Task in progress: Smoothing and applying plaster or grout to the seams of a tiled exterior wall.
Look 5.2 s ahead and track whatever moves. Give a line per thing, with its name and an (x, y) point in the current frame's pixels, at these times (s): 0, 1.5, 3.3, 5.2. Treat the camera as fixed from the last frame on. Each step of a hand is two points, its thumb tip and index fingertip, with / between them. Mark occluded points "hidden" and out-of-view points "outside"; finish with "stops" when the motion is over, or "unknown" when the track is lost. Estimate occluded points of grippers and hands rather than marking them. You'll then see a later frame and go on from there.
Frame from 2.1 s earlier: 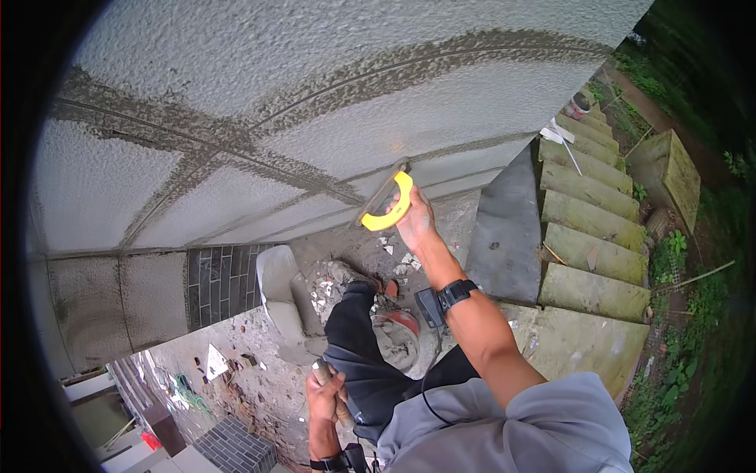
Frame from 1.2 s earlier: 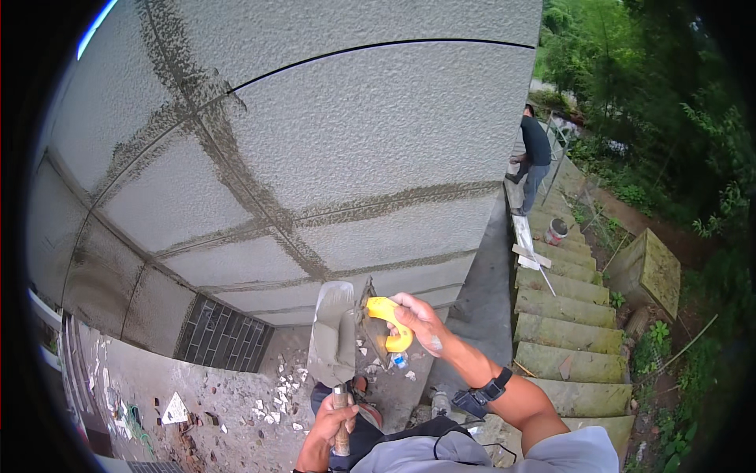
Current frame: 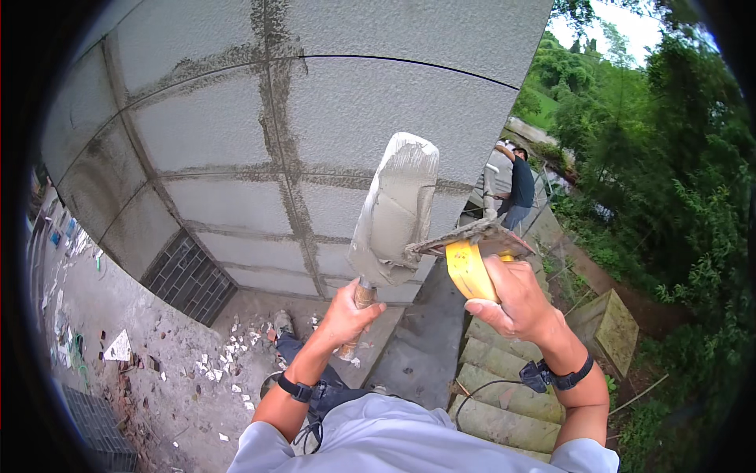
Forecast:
yellow-handled grout float: (469, 252) (338, 27) (418, 85) (488, 134)
wooden-handled metal trowel: (392, 225) (283, 276) (312, 274) (318, 266)
left hand: (385, 307)/(377, 295) (301, 337)/(296, 335) (321, 335)/(314, 331) (324, 334)/(315, 328)
right hand: (462, 310)/(480, 279) (325, 48)/(347, 35) (412, 98)/(430, 82) (501, 115)/(494, 129)

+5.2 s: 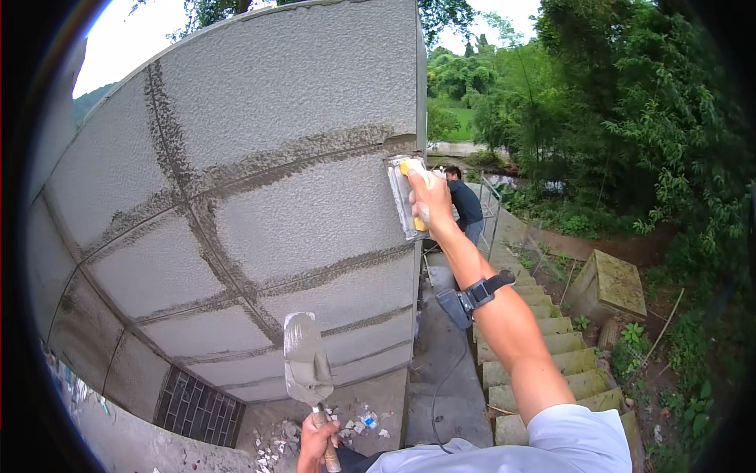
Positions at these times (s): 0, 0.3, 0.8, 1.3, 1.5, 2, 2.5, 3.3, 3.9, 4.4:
yellow-handled grout float: (409, 194) (398, 184) (365, 194) (420, 175) (385, 173) (273, 204) (235, 256) (377, 320) (490, 301) (472, 351)
wooden-handled metal trowel: (310, 369) (315, 366) (300, 378) (294, 372) (290, 372) (265, 389) (245, 409) (342, 341) (383, 300) (406, 283)
left hand: (339, 425)/(330, 423) (343, 425)/(334, 422) (333, 429)/(324, 427) (326, 426)/(318, 426) (321, 428)/(312, 427) (306, 441)/(298, 441) (293, 453)/(285, 454) (365, 408)/(359, 404) (403, 377)/(390, 374) (421, 367)/(408, 363)
right hand: (414, 170)/(413, 185) (393, 167)/(393, 178) (362, 177)/(364, 189) (445, 157)/(425, 152) (419, 153)/(401, 151) (309, 171)/(292, 179) (238, 224)/(236, 239) (389, 310)/(379, 316) (500, 332)/(495, 315) (472, 390)/(475, 358)

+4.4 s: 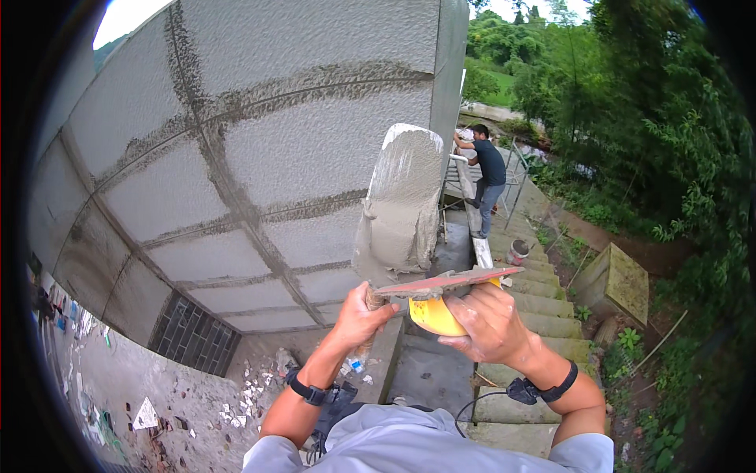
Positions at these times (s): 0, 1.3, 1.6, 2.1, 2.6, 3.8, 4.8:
yellow-handled grout float: (445, 296) (462, 251) (448, 273) (471, 261) (471, 231) outside outside
wooden-handled metal trowel: (397, 219) (407, 239) (405, 266) (389, 254) (414, 240) (294, 251) (294, 258)
left hand: (398, 308)/(386, 302) (406, 326)/(396, 323) (412, 346)/(401, 342) (402, 331)/(392, 327) (420, 317)/(410, 312) (322, 320)/(314, 320) (325, 327)/(319, 329)
right hand: (440, 339)/(445, 303) (514, 245)/(474, 234) (487, 260)/(455, 260) (497, 273)/(477, 253) (484, 233)/(473, 221) outside outside

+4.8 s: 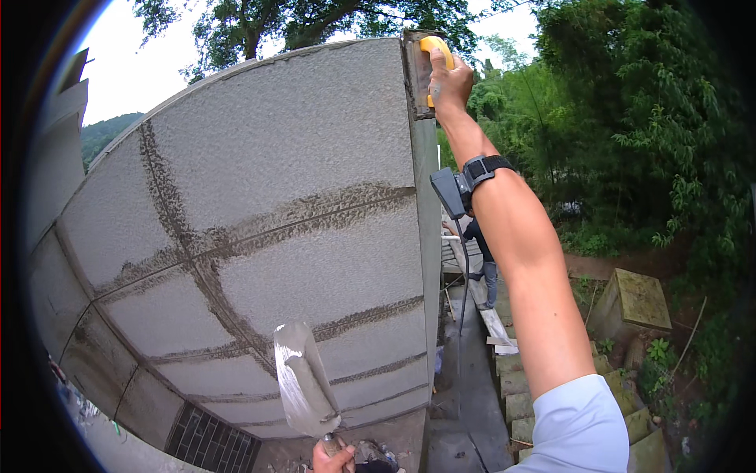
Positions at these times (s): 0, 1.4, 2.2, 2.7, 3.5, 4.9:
yellow-handled grout float: (426, 73) (435, 116) (431, 171) (430, 199) (381, 205) (444, 154)
wooden-handled metal trowel: (307, 388) (303, 398) (303, 398) (303, 401) (296, 403) (289, 406)
left hand: (351, 447)/(344, 449) (351, 456)/(343, 458) (350, 457)/(343, 458) (350, 457)/(341, 458) (348, 461)/(340, 462) (340, 463)/(331, 463)
right hand: (436, 51)/(436, 65) (445, 95)/(440, 105) (449, 155)/(438, 161) (448, 184)/(436, 190) (403, 187)/(389, 198) (450, 151)/(450, 166)

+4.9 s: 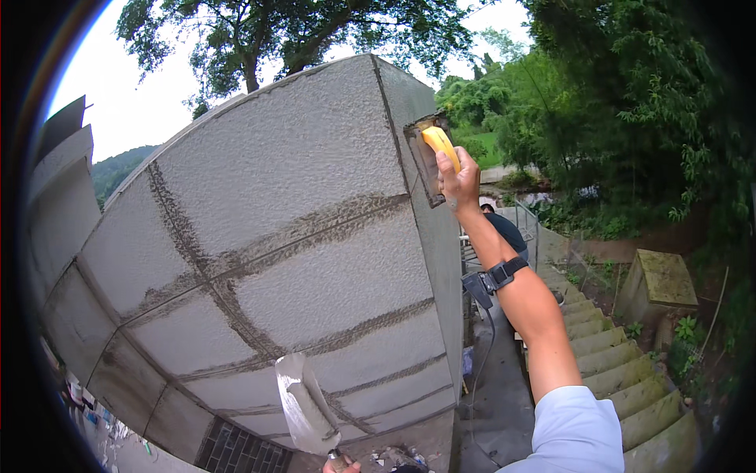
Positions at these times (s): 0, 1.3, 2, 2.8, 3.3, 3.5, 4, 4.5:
yellow-handled grout float: (435, 156) (450, 231) (440, 227) (452, 283) (446, 288) (443, 284) (452, 283) (406, 302)
wooden-handled metal trowel: (310, 410) (334, 401) (325, 409) (323, 408) (331, 406) (329, 409) (328, 410) (318, 408)
right hand: (438, 153)/(443, 167) (457, 215)/(451, 223) (449, 210)/(448, 223) (456, 268)/(455, 280) (453, 272)/(450, 285) (452, 267)/(448, 280) (461, 268)/(455, 280) (413, 294)/(410, 306)

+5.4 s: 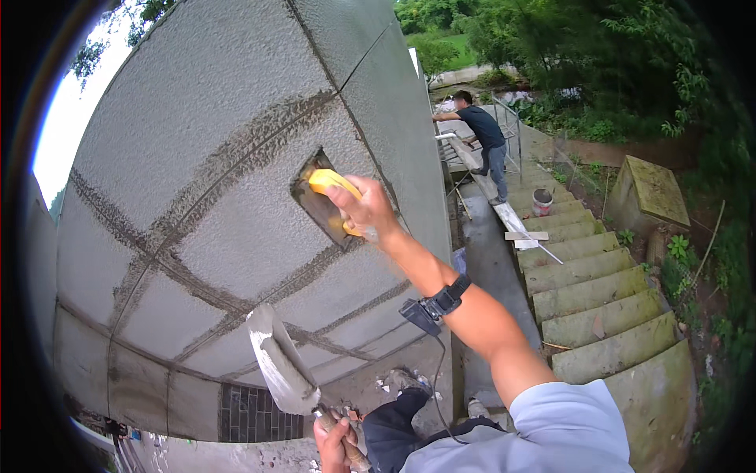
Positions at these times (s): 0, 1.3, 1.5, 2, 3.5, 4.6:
yellow-handled grout float: (328, 199) (407, 167) (379, 90) (427, 208) (634, 356) (646, 343)
wooden-handled metal trowel: (286, 369) (308, 359) (301, 359) (299, 357) (411, 398) (622, 360)
left hand: (348, 420)/(338, 416) (348, 411)/(343, 411) (348, 413)/(342, 412) (343, 412)/(335, 413) (443, 453)/(432, 450) (618, 402)/(610, 403)
right hand: (337, 186)/(342, 202) (415, 166)/(420, 173) (381, 91)/(395, 98) (430, 223)/(428, 212) (642, 361)/(637, 347) (660, 329)/(646, 332)

